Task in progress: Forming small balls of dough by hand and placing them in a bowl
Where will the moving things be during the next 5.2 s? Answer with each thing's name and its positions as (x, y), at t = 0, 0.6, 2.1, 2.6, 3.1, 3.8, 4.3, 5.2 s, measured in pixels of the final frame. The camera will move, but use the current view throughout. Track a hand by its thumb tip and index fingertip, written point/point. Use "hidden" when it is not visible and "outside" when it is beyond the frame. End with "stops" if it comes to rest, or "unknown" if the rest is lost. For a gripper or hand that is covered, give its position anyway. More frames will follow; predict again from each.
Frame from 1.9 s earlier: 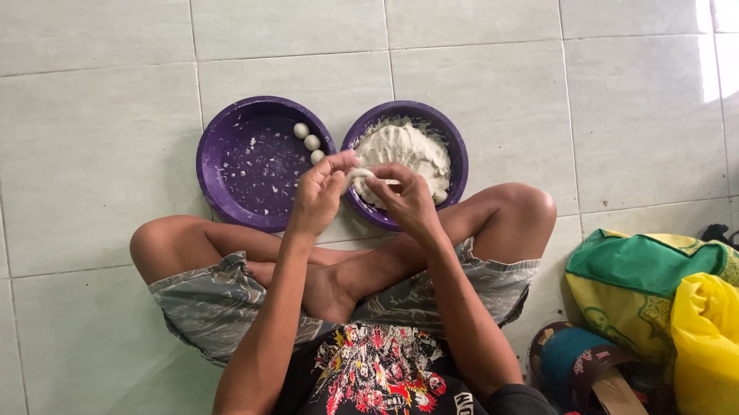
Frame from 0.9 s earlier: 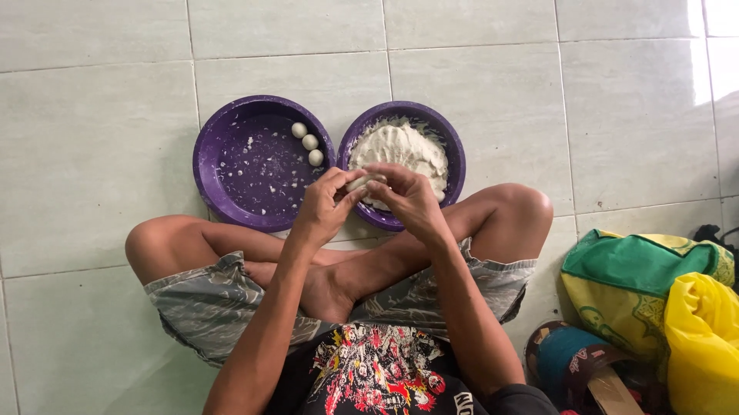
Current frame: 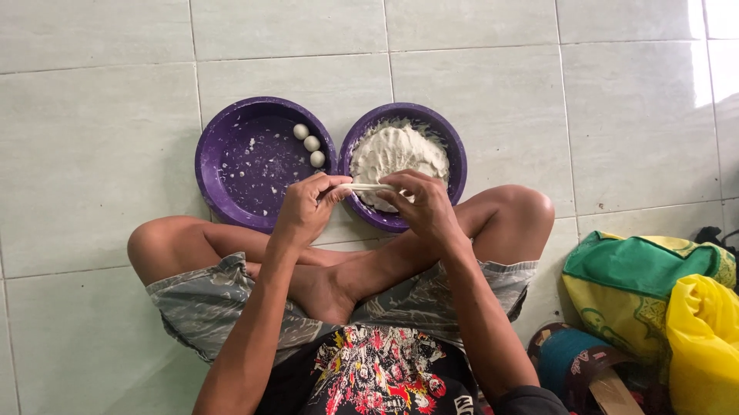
left hand: (351, 189)/(353, 184) (360, 189)/(366, 173) (354, 191)/(364, 186) (366, 202)/(365, 183) (366, 194)/(366, 186) (355, 193)/(362, 188) (360, 200)/(356, 176) (356, 195)/(353, 177)
right hand: (378, 193)/(376, 181) (373, 186)/(373, 181) (364, 204)/(365, 184) (378, 192)/(387, 167) (382, 181)/(375, 172) (363, 196)/(361, 181) (372, 193)/(375, 183) (377, 190)/(373, 177)

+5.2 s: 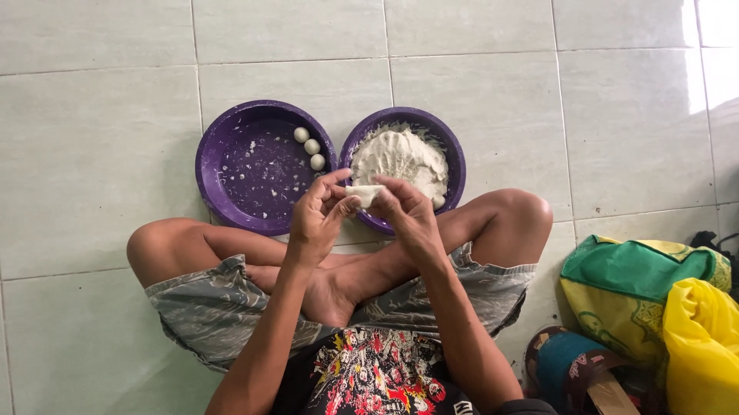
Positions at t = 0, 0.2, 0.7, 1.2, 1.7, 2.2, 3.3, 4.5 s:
left hand: (356, 197)/(353, 179) (355, 199)/(354, 183) (361, 202)/(360, 184) (360, 199)/(361, 189) (344, 194)/(351, 188) (352, 201)/(353, 185) (357, 200)/(359, 193) (358, 202)/(355, 179)
right hand: (377, 193)/(373, 179) (374, 197)/(377, 182) (369, 197)/(379, 171) (382, 191)/(378, 179) (397, 185)/(388, 172) (383, 190)/(380, 180) (380, 193)/(377, 177) (380, 197)/(389, 167)

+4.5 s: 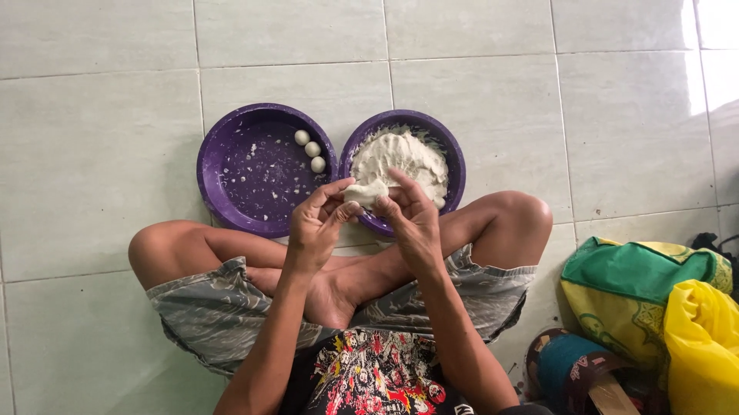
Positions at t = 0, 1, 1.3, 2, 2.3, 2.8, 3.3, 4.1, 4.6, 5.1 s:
small piece of white dough: (366, 194) (369, 196) (367, 202) (363, 214) (358, 202) (363, 207) (369, 201) hidden hidden hidden
left hand: (356, 204)/(353, 182) (370, 211)/(362, 191) (355, 201)/(360, 192) (372, 221)/(364, 197) (367, 212)/(357, 195) (367, 217)/(354, 199) (361, 206)/(362, 193) (377, 200)/(375, 162) (360, 196)/(354, 156) (365, 223)/(364, 180)
right hand: (378, 199)/(387, 170) (375, 199)/(372, 185) (382, 196)/(374, 189) (386, 198)/(356, 205) (371, 209)/(372, 184) (376, 203)/(375, 189) (377, 198)/(375, 182) (396, 187)/(387, 163) (379, 195)/(383, 158) (390, 187)/(381, 158)

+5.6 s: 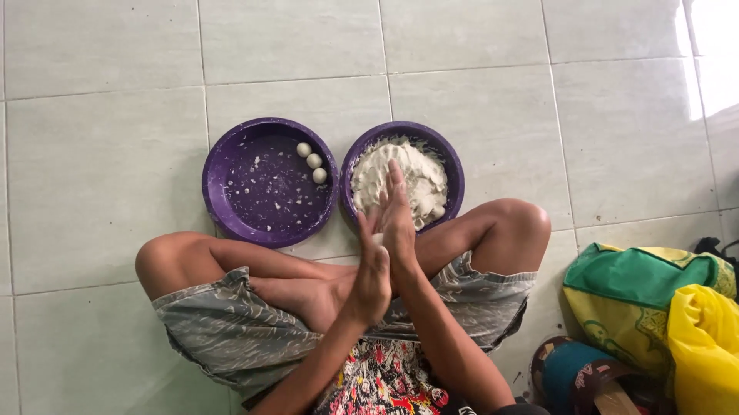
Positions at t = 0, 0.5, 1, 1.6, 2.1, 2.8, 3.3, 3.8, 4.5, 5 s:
small piece of white dough: (378, 239) hidden hidden (377, 229) (376, 231) (374, 234) (380, 231) (362, 240) (370, 237) (375, 235)
left hand: (385, 235)/(373, 201) (344, 198)/(342, 163) (342, 204)/(336, 165) (363, 221)/(358, 183) (356, 226)/(357, 189) (349, 232)/(362, 190) (372, 240)/(369, 192) (338, 217)/(353, 167) (334, 205)/(340, 163) (361, 210)/(366, 172)
right hand: (402, 186)/(394, 159) (374, 206)/(368, 175) (364, 213)/(351, 177) (402, 185)/(390, 153) (373, 201)/(372, 168) (407, 185)/(387, 154) (399, 193)/(391, 150) (373, 221)/(367, 185) (357, 230)/(355, 173) (388, 205)/(382, 163)

